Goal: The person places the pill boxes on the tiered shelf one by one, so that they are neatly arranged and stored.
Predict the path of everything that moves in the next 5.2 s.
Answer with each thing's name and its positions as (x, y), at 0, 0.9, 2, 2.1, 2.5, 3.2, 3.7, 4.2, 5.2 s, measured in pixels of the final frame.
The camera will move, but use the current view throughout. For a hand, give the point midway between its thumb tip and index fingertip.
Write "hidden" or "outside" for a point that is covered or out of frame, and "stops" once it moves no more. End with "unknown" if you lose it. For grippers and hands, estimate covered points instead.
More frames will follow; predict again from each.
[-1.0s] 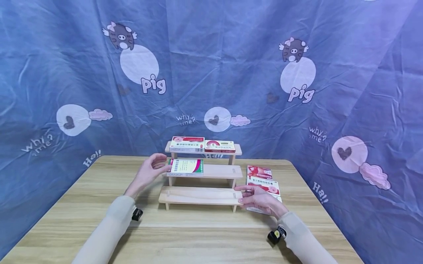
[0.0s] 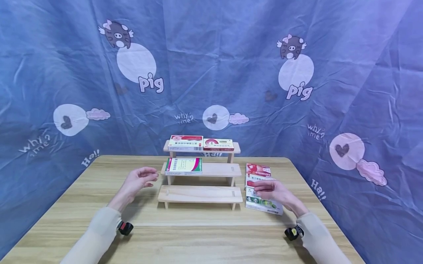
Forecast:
white and green pill box: (263, 201) (263, 201) (262, 202) (262, 202) (259, 203) (258, 201) (260, 200) (265, 189) (255, 176)
left hand: (158, 174) (168, 193) stops
right hand: (261, 193) (278, 199) (280, 205) (280, 205) (276, 209) (274, 209) (278, 205) (285, 197) (276, 182)

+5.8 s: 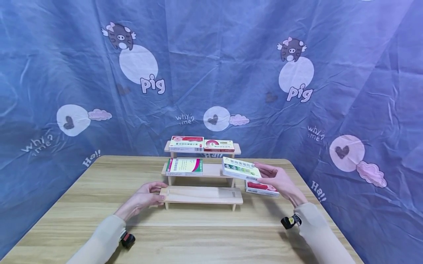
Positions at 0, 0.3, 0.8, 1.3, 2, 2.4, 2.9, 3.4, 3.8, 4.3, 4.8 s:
white and green pill box: (241, 169) (233, 168) (227, 167) (224, 167) (221, 168) stops
right hand: (261, 174) (254, 173) (247, 172) (244, 170) (241, 170) (240, 169) (239, 170) (244, 169) (252, 173) (267, 177) (275, 183)

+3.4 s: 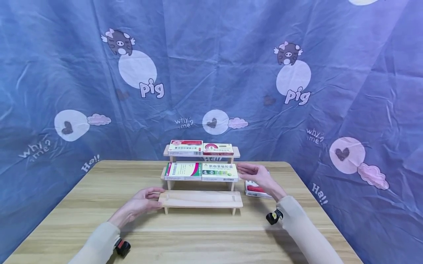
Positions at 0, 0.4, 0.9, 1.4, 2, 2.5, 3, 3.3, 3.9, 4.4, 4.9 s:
right hand: (244, 172) (252, 176) (266, 180) (275, 186) (276, 187) (276, 189) (276, 195) (275, 197) (278, 196) stops

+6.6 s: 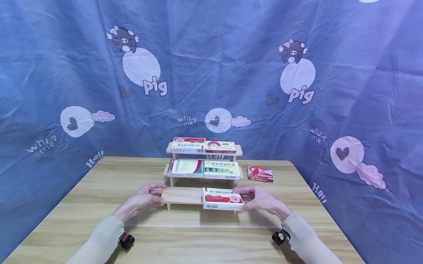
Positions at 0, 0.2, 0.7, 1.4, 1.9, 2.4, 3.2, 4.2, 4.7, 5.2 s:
white pill box with red stripe and pink circle: (222, 199) (216, 199) (205, 198) (190, 197) (184, 194) stops
right hand: (241, 202) (235, 203) (223, 201) (207, 200) (202, 198) (199, 197) (201, 196) (226, 196) (241, 198) (256, 189)

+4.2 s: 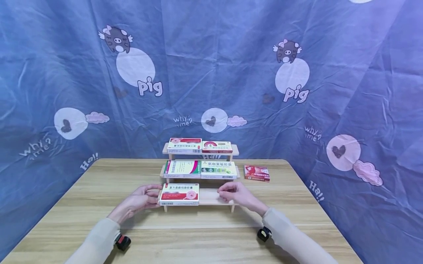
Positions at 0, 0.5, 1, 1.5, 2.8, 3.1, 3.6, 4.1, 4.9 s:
small red pill box: (256, 173) (256, 173) (256, 173) (256, 173) (252, 175) (252, 176) (253, 180) (256, 181) (256, 188)
right hand: (223, 196) (238, 197) (253, 188) (261, 180) (262, 180) (262, 182) (264, 186) (268, 188) (271, 194)

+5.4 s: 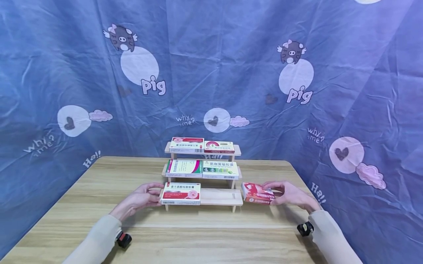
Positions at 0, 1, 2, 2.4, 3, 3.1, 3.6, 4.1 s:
small red pill box: (258, 194) (249, 196) (233, 196) (226, 197) (220, 197) (219, 197) stops
right hand: (273, 199) (264, 202) (248, 201) (240, 203) (234, 201) stops

